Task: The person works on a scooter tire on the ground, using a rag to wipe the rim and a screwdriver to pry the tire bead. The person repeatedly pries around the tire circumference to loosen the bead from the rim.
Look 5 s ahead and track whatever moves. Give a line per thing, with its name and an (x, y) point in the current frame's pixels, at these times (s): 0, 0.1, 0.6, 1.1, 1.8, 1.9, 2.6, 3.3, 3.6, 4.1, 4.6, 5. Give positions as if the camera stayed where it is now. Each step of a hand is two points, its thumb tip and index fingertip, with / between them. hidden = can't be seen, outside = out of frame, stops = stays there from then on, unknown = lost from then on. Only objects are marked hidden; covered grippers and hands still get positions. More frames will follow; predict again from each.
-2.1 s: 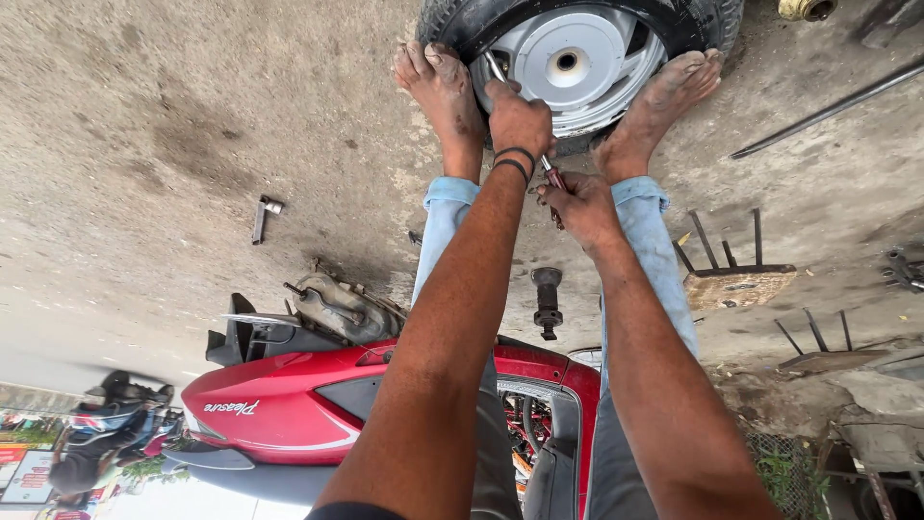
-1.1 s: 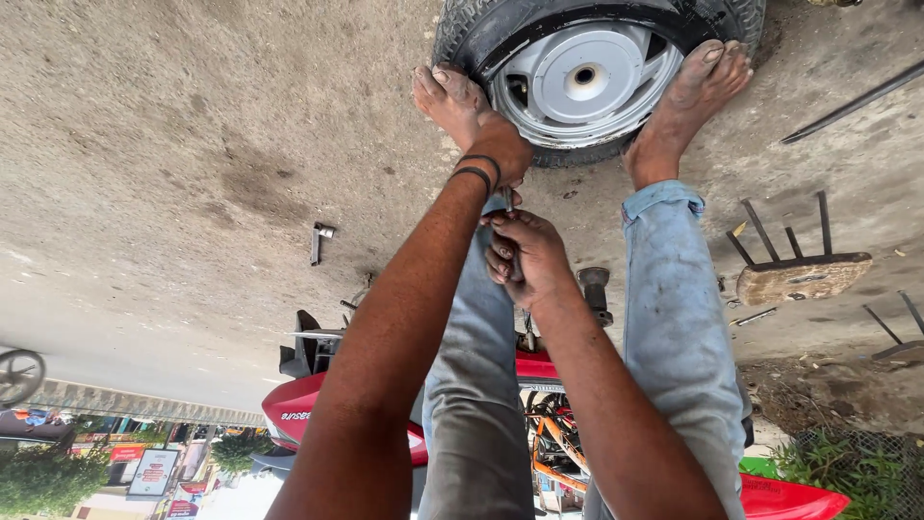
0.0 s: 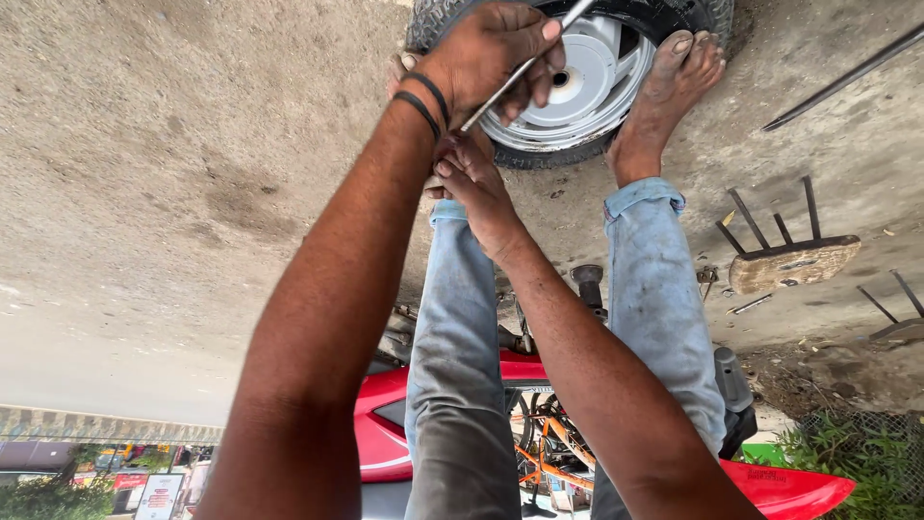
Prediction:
long screwdriver with dark red handle: (505, 87) (524, 106) (531, 138) (532, 121) (508, 171) (491, 170) (483, 117) (475, 56) (549, 110) (543, 133) (549, 103) (549, 141)
left hand: (549, 37)/(544, 70) (554, 31)/(562, 57) (535, 100)/(534, 114) (529, 91)/(512, 89) (503, 127)/(496, 134) (484, 135)/(477, 136) (445, 103)/(431, 104) (522, 47)/(506, 73) (586, 70)/(570, 95) (546, 91)/(543, 105) (550, 84)/(536, 92) (568, 98)/(522, 98)
right hand: (445, 164)/(441, 148) (478, 164)/(475, 166) (551, 186)/(549, 204) (554, 157)/(551, 178) (522, 205)/(502, 211) (502, 204)/(487, 211) (348, 144)/(346, 154) (382, 109)/(378, 90) (505, 175)/(511, 202) (546, 175)/(551, 204) (573, 142)/(567, 154) (572, 185)/(557, 195)

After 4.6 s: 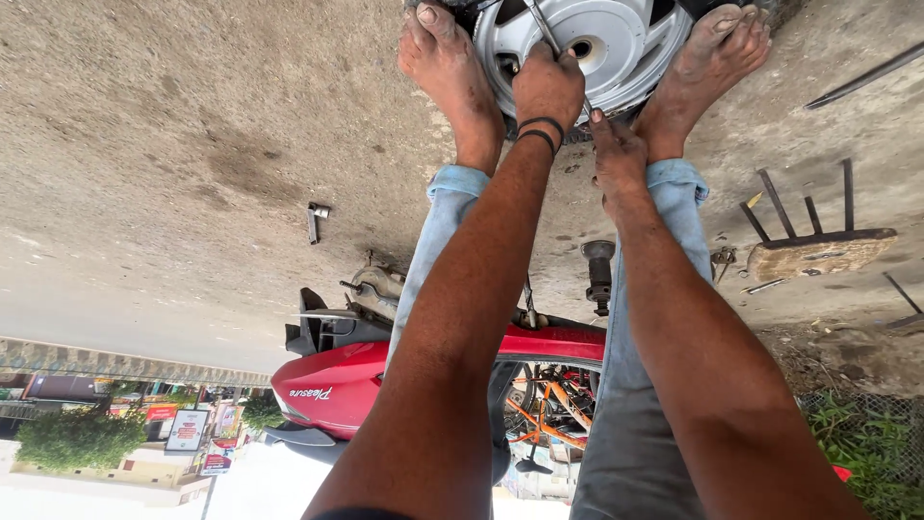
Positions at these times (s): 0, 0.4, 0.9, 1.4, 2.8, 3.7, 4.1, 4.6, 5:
long screwdriver with dark red handle: (570, 75) (567, 121) (537, 131) (515, 128) outside (552, 114) (564, 94) (547, 122) (528, 123)
left hand: (573, 53)/(557, 62) (591, 73)/(540, 71) (548, 90)/(528, 92) (544, 188)/(486, 137) outside (572, 52)/(552, 61) (566, 39)/(541, 32) (553, 80)/(527, 56) (515, 96)/(499, 81)
right hand: (594, 120)/(587, 132) (589, 172)/(573, 180) (551, 192)/(528, 182) (512, 165)/(494, 165) outside (537, 167)/(531, 192) (563, 141)/(551, 156) (580, 190)/(545, 197) (571, 196)/(551, 161)

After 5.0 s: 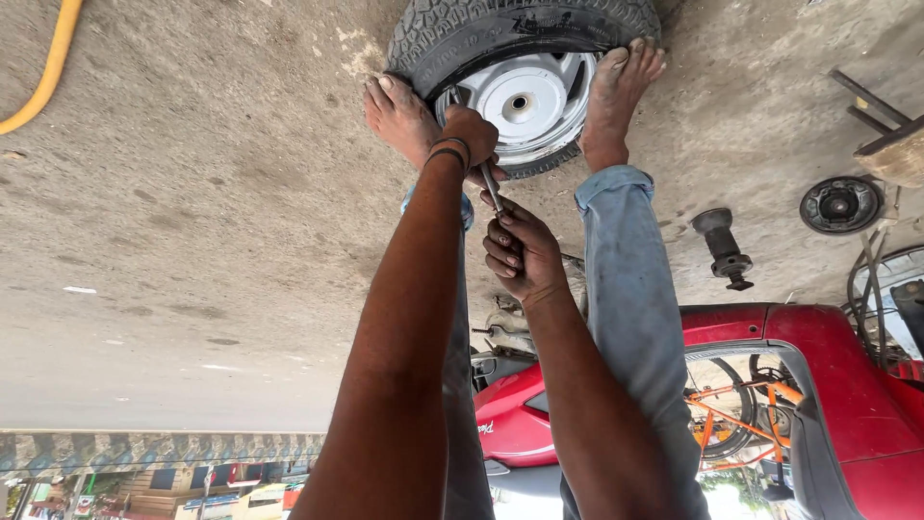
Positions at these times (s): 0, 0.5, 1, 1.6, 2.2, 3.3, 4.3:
long screwdriver with dark red handle: (485, 176) (448, 174) (426, 168) (373, 90) (479, 167) (516, 126) (483, 167)
left hand: (487, 155)/(476, 150) (484, 210)/(443, 166) (449, 209)/(429, 166) (328, 55)/(330, 71) (480, 107)/(474, 114) (499, 90)/(490, 100) (512, 194)/(492, 206)
right hand: (505, 220)/(486, 202) (454, 205)/(439, 215) (442, 174)/(403, 155) (369, 46)/(329, 39) (460, 210)/(451, 202) (531, 150)/(526, 170) (508, 207)/(485, 204)

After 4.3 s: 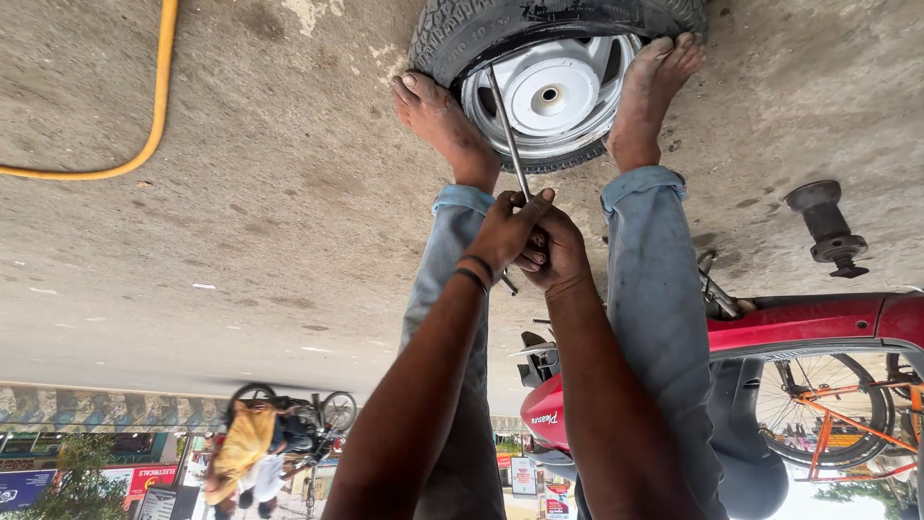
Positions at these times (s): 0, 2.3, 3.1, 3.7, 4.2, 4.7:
long screwdriver with dark red handle: (517, 166) (737, 212) outside outside hidden outside
left hand: (547, 192)/(532, 204) outside/(877, 105) (338, 495)/(340, 486) outside outside outside
right hand: (542, 206)/(519, 204) (758, 161)/(718, 188) outside outside unknown

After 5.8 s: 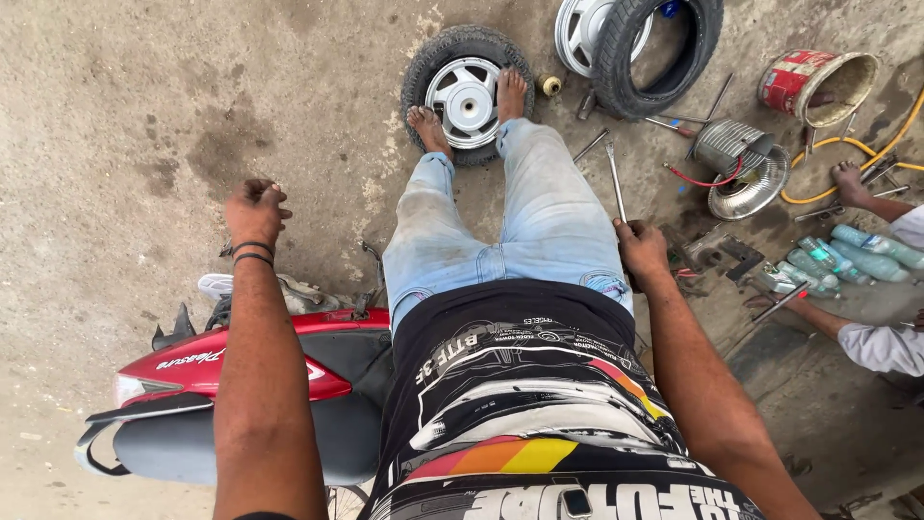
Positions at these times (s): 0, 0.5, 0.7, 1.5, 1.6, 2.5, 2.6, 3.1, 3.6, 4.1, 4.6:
long screwdriver with dark red handle: (621, 211) (647, 222) (634, 219) (624, 294) (606, 306) (622, 261) (621, 260) (567, 146) (567, 146) (567, 146) hidden
left hand: (276, 187)/(275, 187) (354, 199)/(350, 197) (330, 192)/(326, 190) (452, 213)/(444, 206) (468, 183)/(461, 175) (383, 296)/(377, 294) (383, 298)/(379, 295) (367, 207)/(364, 202) (423, 191)/(417, 184) outside outside
right hand: (617, 220)/(625, 228) (640, 238)/(643, 244) (640, 241)/(643, 243) (666, 322)/(662, 327) (649, 334)/(645, 340) (661, 295)/(659, 292) (663, 297)/(662, 294) (720, 298)/(684, 280) (701, 237)/(696, 236) (699, 197)/(687, 205) (820, 46)/(803, 58)

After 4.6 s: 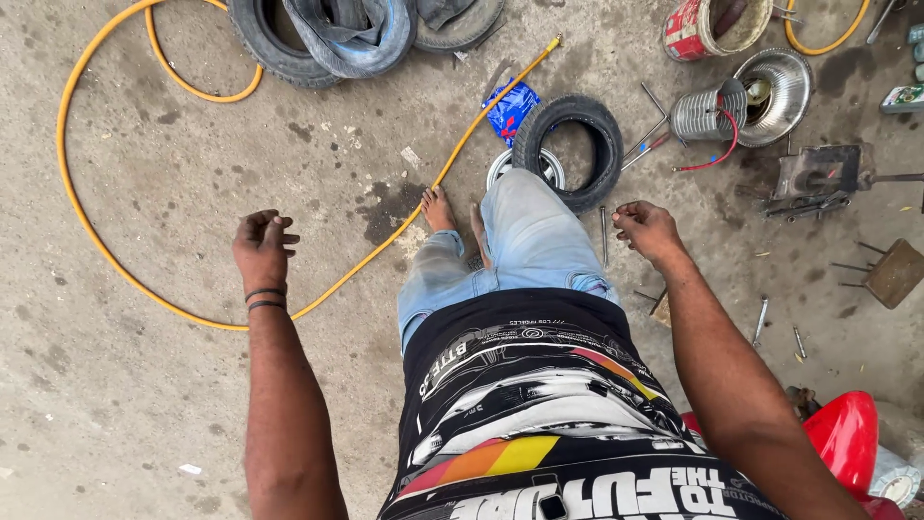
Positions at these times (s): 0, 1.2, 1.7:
left hand: (283, 226)/(282, 220) outside outside
right hand: (616, 216)/(620, 214) outside (830, 1)/(809, 14)

